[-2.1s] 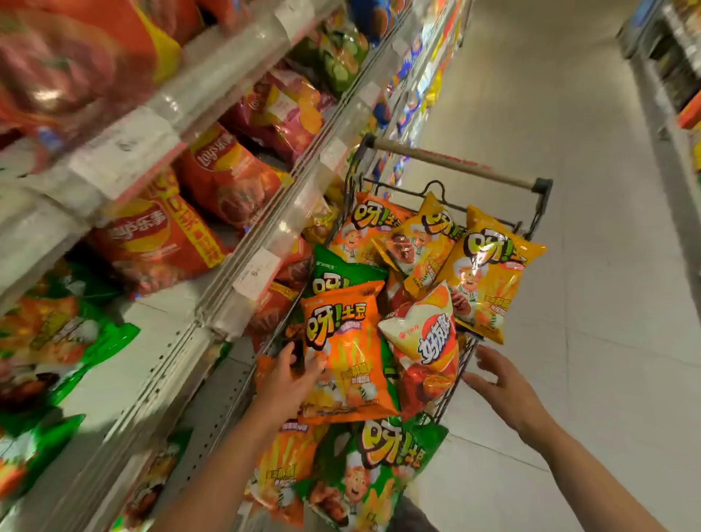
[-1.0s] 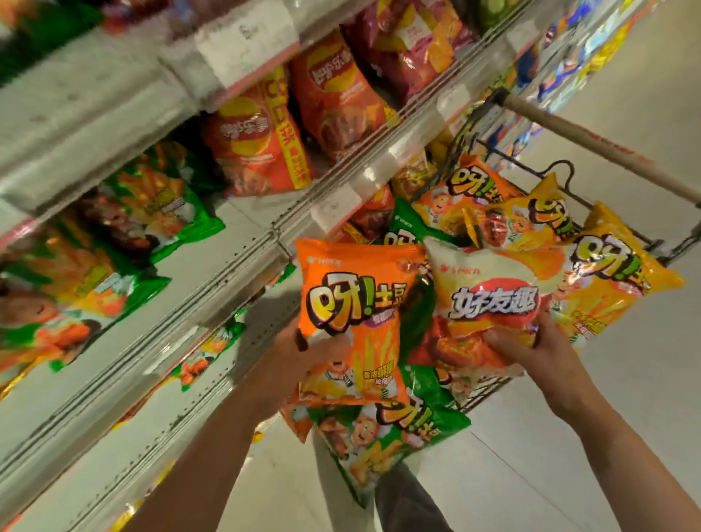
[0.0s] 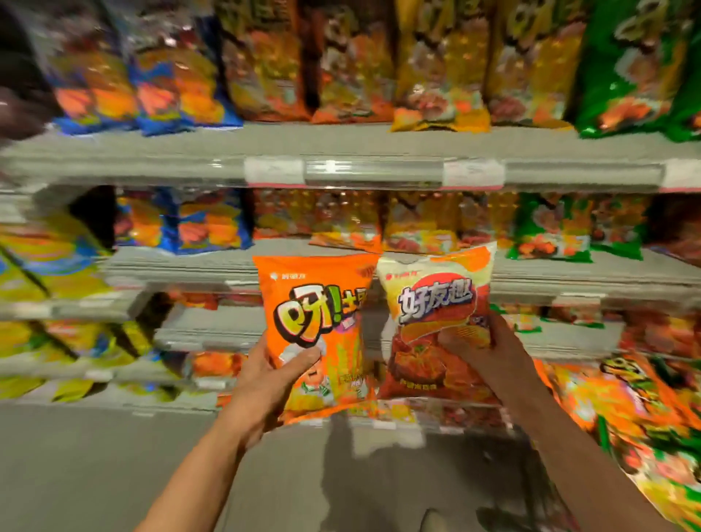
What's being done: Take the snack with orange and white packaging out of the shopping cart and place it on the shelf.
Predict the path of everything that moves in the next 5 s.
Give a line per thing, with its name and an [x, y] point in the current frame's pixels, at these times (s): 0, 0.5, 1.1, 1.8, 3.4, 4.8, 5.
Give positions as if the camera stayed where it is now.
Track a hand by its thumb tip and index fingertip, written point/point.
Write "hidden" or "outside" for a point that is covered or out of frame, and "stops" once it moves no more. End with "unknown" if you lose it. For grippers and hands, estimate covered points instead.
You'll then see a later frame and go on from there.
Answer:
orange potato stick bag: [320, 335] [198, 345] [104, 335] [39, 362] [166, 351] [300, 312] [300, 312]
white and red chip bag: [438, 327] [300, 310] [201, 309] [174, 336] [188, 305] stops
left hand: [318, 358]/[309, 334] [198, 362]/[196, 344] [102, 346]/[100, 338] [27, 373]/[42, 363] [160, 368]/[171, 352] [300, 306]/[301, 312] [299, 305]/[296, 309]
right hand: [437, 335]/[450, 311] [303, 305]/[315, 289] [205, 316]/[214, 297] [173, 343]/[186, 332] [234, 321]/[229, 317] [310, 326]/[326, 337] [309, 325]/[327, 339]

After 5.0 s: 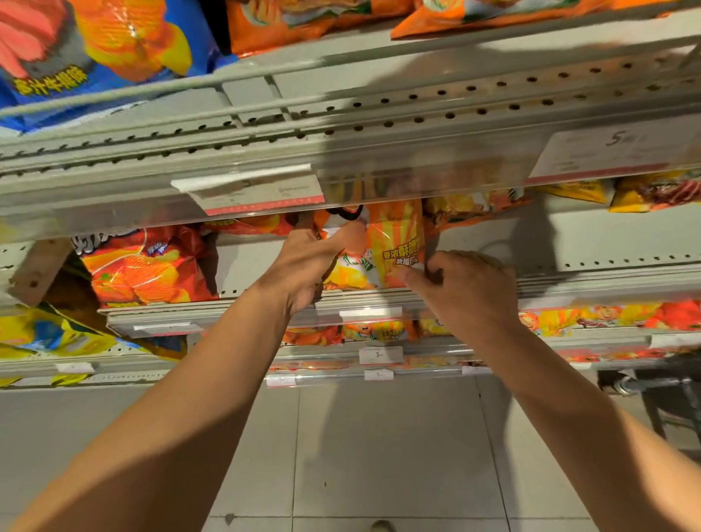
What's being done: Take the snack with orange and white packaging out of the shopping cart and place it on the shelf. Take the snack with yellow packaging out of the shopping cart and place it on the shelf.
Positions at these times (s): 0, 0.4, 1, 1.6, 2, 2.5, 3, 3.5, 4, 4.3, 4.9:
yellow potato stick bag: hidden hidden hidden hidden hidden hidden hidden hidden outside outside [620, 219]
left hand: [366, 228]/[363, 238] [379, 248]/[343, 223] unknown
right hand: [397, 267]/[434, 290] [434, 291]/[443, 273] unknown

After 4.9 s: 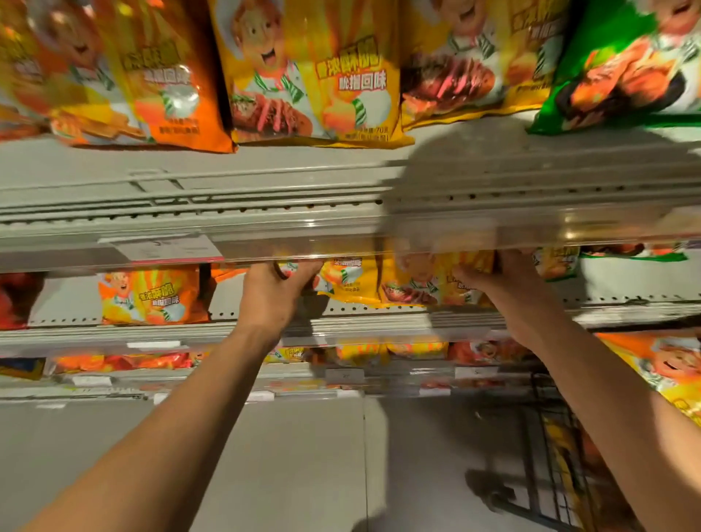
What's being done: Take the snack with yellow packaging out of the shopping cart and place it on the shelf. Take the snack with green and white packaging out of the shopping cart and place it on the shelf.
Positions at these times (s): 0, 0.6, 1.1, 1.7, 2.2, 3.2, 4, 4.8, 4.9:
green potato stick bag: outside outside outside outside outside outside outside [421, 442] [274, 420]
left hand: [316, 261]/[317, 273] [320, 294]/[303, 278] [355, 323]/[341, 281] [510, 406]/[508, 343] outside outside outside outside/[423, 484] [159, 515]/[187, 415]
right hand: [452, 272]/[459, 258] [448, 280]/[472, 248] [421, 319]/[436, 274] [583, 434]/[615, 365] outside outside unknown

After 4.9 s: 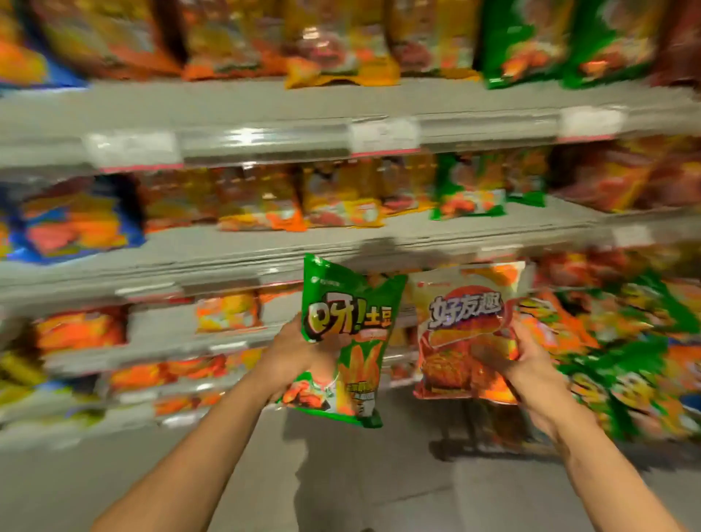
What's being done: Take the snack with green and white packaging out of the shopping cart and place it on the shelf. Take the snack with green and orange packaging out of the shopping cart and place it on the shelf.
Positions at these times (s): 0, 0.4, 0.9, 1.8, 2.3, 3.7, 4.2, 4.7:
green potato stick bag: [345, 342] [152, 404] outside [85, 366] [236, 361] hidden [493, 289] [505, 278]
white and red chip bag: [467, 331] [270, 356] [115, 360] [167, 317] [158, 315] stops
orange potato stick bag: [550, 324] [550, 324] [550, 324] [550, 324] [550, 324] [550, 324] [561, 297] [576, 294]
left hand: [340, 344]/[332, 325] [136, 409]/[139, 389] outside [52, 371]/[68, 352] [211, 357]/[225, 342] unknown
right hand: [464, 349]/[471, 316] [268, 367]/[278, 337] [111, 368]/[139, 348] [164, 309]/[186, 304] [291, 350]/[292, 340] [560, 317]/[571, 300] [553, 322]/[560, 301] [561, 327]/[558, 305]

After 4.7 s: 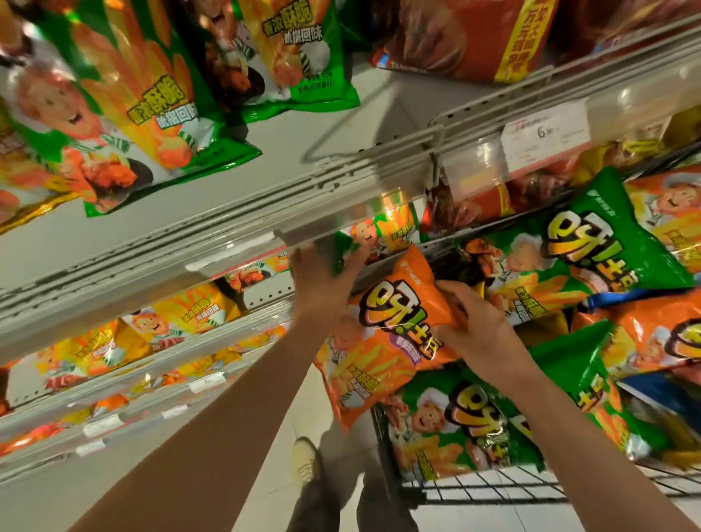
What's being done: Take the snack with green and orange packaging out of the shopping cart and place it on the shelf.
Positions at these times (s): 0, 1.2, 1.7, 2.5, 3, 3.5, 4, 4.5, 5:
orange potato stick bag: [386, 335] hidden hidden outside outside outside outside [156, 499] [136, 519]
green potato stick bag: [570, 255] hidden hidden outside outside outside [300, 476] [291, 349] [286, 270]

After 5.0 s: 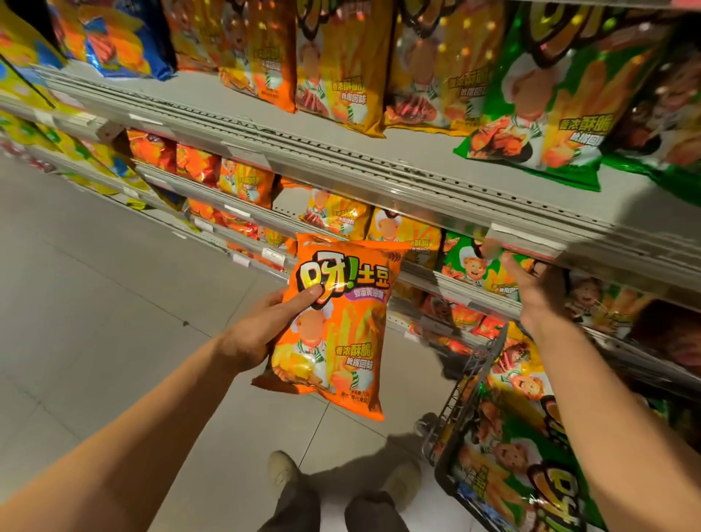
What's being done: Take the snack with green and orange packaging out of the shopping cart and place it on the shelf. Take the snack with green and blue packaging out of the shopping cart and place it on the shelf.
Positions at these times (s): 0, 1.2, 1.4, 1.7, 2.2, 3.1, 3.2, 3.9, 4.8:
orange potato stick bag: [334, 324] [244, 226] [246, 204] [278, 191] [287, 189] [280, 191] [280, 191] [280, 191] hidden
left hand: [323, 291]/[332, 296] [232, 199]/[241, 200] [245, 175]/[236, 171] [269, 163]/[274, 160] [278, 170]/[270, 176] [270, 210]/[272, 175] [268, 217]/[272, 184] [451, 344]/[474, 313] outside
right hand: [497, 252]/[526, 256] [325, 250]/[327, 244] [303, 222]/[305, 212] [307, 227]/[321, 207] [303, 217]/[319, 218] [288, 233]/[307, 199] [287, 243]/[307, 211] [514, 473]/[581, 469] outside

